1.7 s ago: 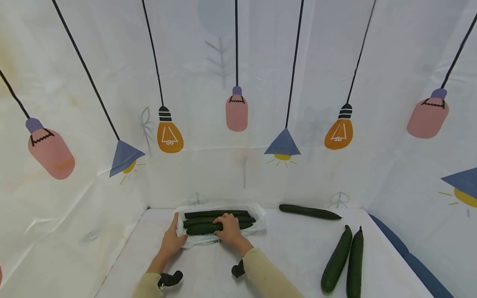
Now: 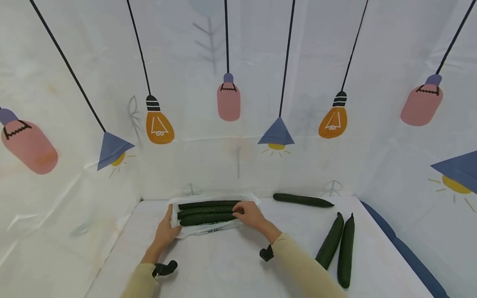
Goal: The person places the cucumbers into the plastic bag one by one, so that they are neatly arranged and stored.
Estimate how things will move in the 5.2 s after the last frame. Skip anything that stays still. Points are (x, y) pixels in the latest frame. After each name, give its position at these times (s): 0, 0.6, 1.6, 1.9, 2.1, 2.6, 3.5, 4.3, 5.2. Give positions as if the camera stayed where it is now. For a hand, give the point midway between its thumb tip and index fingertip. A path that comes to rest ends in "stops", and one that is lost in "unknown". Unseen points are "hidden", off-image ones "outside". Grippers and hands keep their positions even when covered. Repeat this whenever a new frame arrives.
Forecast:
slender dark green cucumber: (303, 200) (303, 200) (303, 199) (304, 204) (303, 206) (290, 203) (263, 203) (231, 211) (210, 210)
right hand: (233, 216) (270, 204) (297, 201) (295, 206) (292, 207) (283, 203) (255, 202) (222, 215) (198, 213)

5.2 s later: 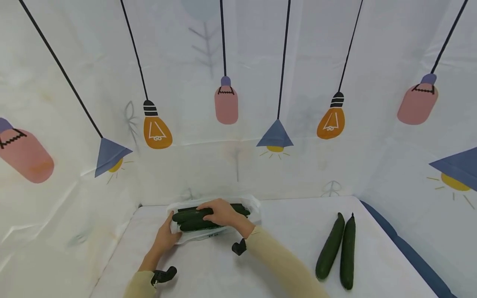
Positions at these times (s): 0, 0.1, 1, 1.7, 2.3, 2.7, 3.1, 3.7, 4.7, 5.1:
right hand: (198, 218) (197, 218) (201, 214) (200, 211) (199, 211) (199, 211) (201, 211) (209, 212) (250, 235) (275, 240)

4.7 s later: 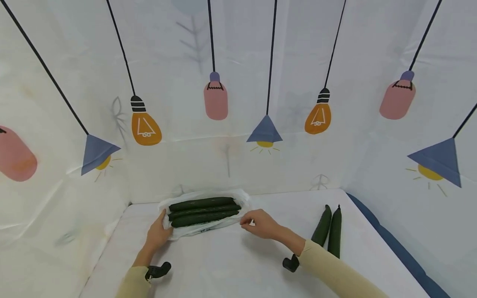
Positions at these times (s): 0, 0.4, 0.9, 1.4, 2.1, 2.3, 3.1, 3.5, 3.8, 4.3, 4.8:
pointed dark green cucumber: (335, 239) (335, 239) (335, 239) (335, 239) (335, 239) (334, 240) (333, 239) (324, 225) (312, 215) (280, 201) (245, 199)
right hand: (240, 229) (265, 233) (294, 235) (317, 238) (338, 248) (340, 245) (331, 244) (315, 229) (306, 218) (272, 207) (237, 204)

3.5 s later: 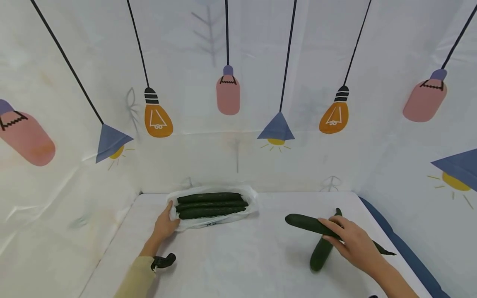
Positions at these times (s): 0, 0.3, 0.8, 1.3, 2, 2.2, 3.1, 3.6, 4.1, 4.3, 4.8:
pointed dark green cucumber: (334, 231) (321, 220) (289, 203) (252, 198) (220, 198) (218, 198) (211, 200) (210, 200) stops
right hand: (324, 233) (315, 222) (280, 208) (245, 202) (211, 202) (207, 201) (200, 203) (199, 203) (199, 205) stops

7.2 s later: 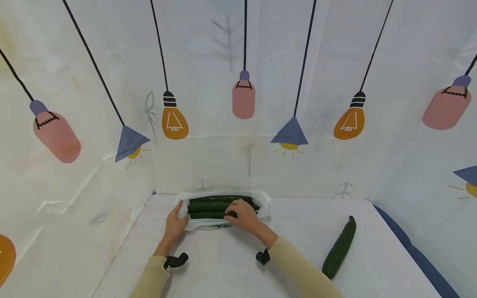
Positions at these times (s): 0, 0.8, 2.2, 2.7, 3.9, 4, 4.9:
thick dark green cucumber: (341, 248) (341, 248) (341, 248) (340, 248) (335, 249) (333, 249) (313, 229)
right hand: (224, 219) (252, 236) (342, 242) (350, 249) (324, 250) (324, 248) (304, 229)

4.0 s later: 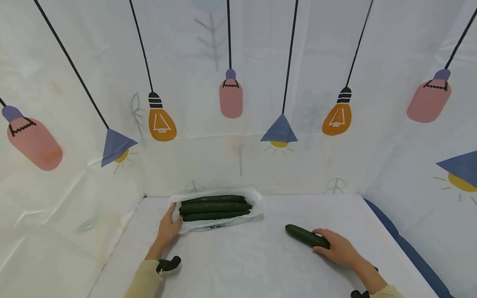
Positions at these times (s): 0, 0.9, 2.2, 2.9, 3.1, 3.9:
thick dark green cucumber: (325, 245) (304, 226) (227, 202) (219, 201) (217, 202) (200, 202)
right hand: (316, 244) (295, 226) (227, 206) (208, 204) (205, 204) (189, 205)

